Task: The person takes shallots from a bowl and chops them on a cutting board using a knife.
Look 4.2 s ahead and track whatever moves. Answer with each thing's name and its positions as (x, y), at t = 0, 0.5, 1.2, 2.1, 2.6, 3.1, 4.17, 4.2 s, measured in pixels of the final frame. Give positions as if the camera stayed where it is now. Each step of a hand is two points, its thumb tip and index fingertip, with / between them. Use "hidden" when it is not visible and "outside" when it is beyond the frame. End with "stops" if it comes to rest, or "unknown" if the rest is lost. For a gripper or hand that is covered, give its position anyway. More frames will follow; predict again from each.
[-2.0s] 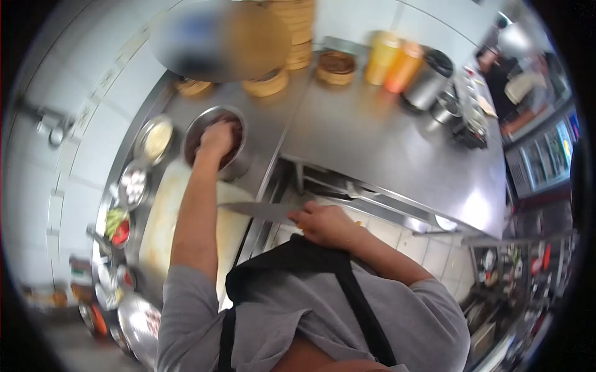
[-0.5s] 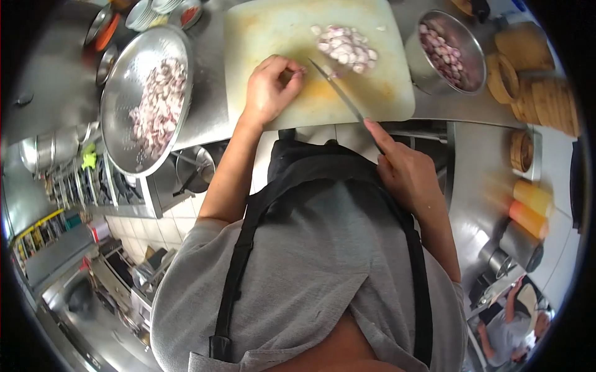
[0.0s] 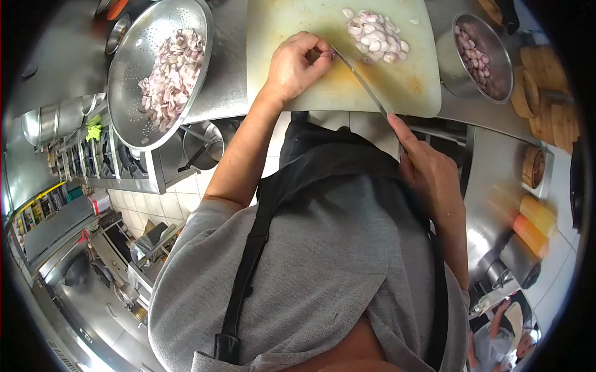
kitchen knife with yellow handle: (377, 104) (375, 103) (376, 101) (371, 96) (373, 98) (385, 93) (380, 100) (379, 100)
peeled purple shallot: (330, 54) (331, 57) (333, 57) (333, 57) (332, 57) (340, 56) stops
left hand: (328, 58)/(323, 54) (331, 60)/(326, 55) (329, 60)/(326, 55) (330, 61)/(326, 57) (328, 60)/(326, 56) (340, 58)/(338, 52) (338, 64)/(335, 59) (338, 65)/(335, 60)
right hand: (407, 160)/(392, 116) (403, 160)/(387, 116) (403, 160)/(387, 112) (399, 151)/(383, 107) (400, 151)/(384, 106) (408, 142)/(397, 99) (404, 154)/(391, 109) (404, 154)/(391, 110)

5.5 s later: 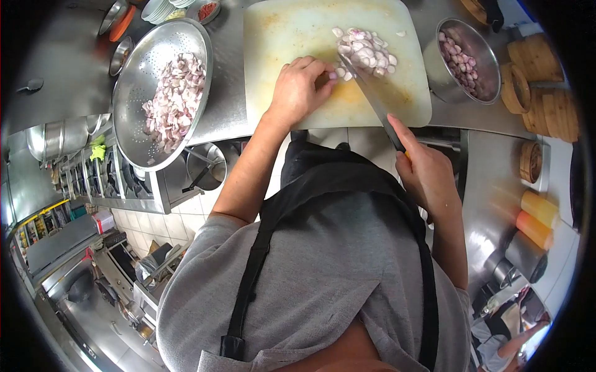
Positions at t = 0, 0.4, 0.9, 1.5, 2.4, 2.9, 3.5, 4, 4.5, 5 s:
kitchen knife with yellow handle: (378, 108) (370, 114) (367, 113) (366, 114) (367, 114) (367, 117) (376, 102) (409, 101) (434, 128) (437, 153)
left hand: (330, 81)/(328, 73) (329, 81)/(327, 78) (327, 81)/(326, 76) (327, 80)/(325, 76) (328, 82)/(325, 78) (327, 82)/(325, 79) (314, 69)/(312, 68) (383, 62)/(367, 23) (419, 22)/outside (448, 54)/(442, 49)
right hand: (404, 158)/(394, 116) (400, 167)/(384, 124) (394, 164)/(378, 122) (391, 163)/(377, 120) (395, 164)/(382, 120) (392, 162)/(378, 120) (395, 143)/(383, 104) (420, 147)/(418, 113) (437, 182)/(445, 155) (431, 203)/(444, 181)

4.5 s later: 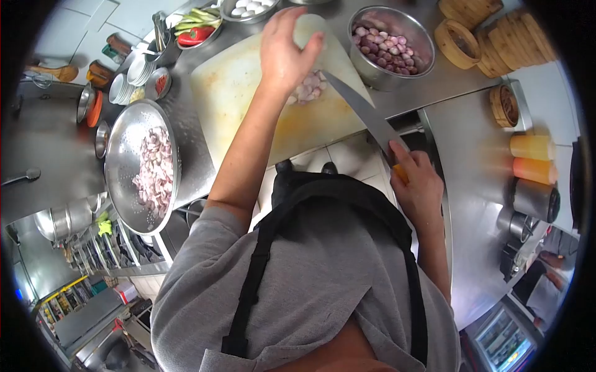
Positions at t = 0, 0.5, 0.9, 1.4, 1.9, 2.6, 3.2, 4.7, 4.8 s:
kitchen knife with yellow handle: (375, 124) (389, 144) (403, 167) (324, 136) (314, 141) (314, 142) (311, 142) (317, 128) (314, 134)
peeled purple shallot: hidden hidden (351, 32) (271, 120) (274, 121) (275, 122) (275, 123) (283, 119) (283, 118)
left hand: (320, 33)/(304, 10) (372, 44)/(367, 43) (354, 40)/(347, 25) (271, 127)/(266, 120) (276, 129)/(271, 123) (275, 129)/(270, 123) (276, 129)/(271, 124) (281, 123)/(276, 119) (281, 124)/(277, 120)
right hand: (398, 172)/(394, 144) (401, 194)/(405, 168) (407, 195)/(409, 169) (365, 173)/(341, 137) (361, 180)/(328, 147) (362, 182)/(327, 149) (356, 179)/(323, 147) (362, 165)/(331, 130) (363, 174)/(328, 139)

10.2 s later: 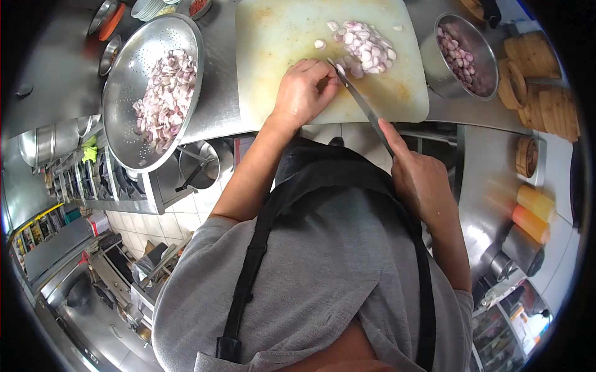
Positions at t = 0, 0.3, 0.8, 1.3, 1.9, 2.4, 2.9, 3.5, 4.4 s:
kitchen knife with yellow handle: (368, 112) (368, 116) (363, 118) (410, 90) (430, 118) (427, 155) (442, 178) (434, 168) (374, 117)
peeled purple shallot: hidden hidden hidden hidden hidden hidden hidden (471, 44) (308, 75)
left hand: (331, 81)/(331, 77) (332, 82)/(331, 77) (315, 66)/(313, 66) (331, 49)/(330, 36) (370, 24)/outside (466, 50)/(468, 43) (448, 56)/(460, 50) (460, 47)/(470, 44) (308, 81)/(305, 72)
right hand: (399, 168)/(385, 121) (396, 166)/(382, 120) (387, 150)/(370, 108) (422, 141)/(420, 97) (434, 172)/(443, 143) (422, 199)/(435, 175) (434, 213)/(440, 193) (427, 207)/(434, 186) (393, 169)/(394, 120)

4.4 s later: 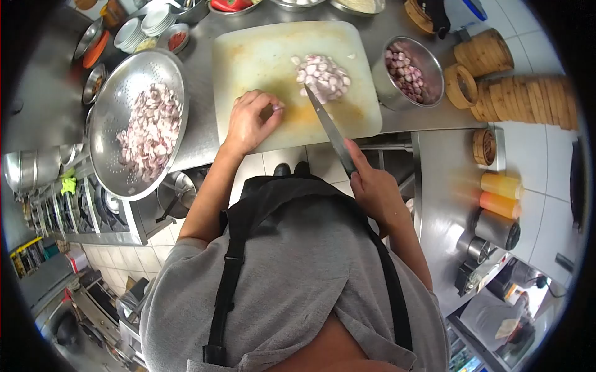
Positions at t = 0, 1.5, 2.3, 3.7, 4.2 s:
kitchen knife with yellow handle: (334, 137) (311, 141) (309, 139) (305, 137) (307, 118)
right hand: (354, 177)/(351, 137) (337, 185)/(320, 145) (334, 178)/(315, 140) (331, 173)/(315, 138) (327, 145)/(316, 112)

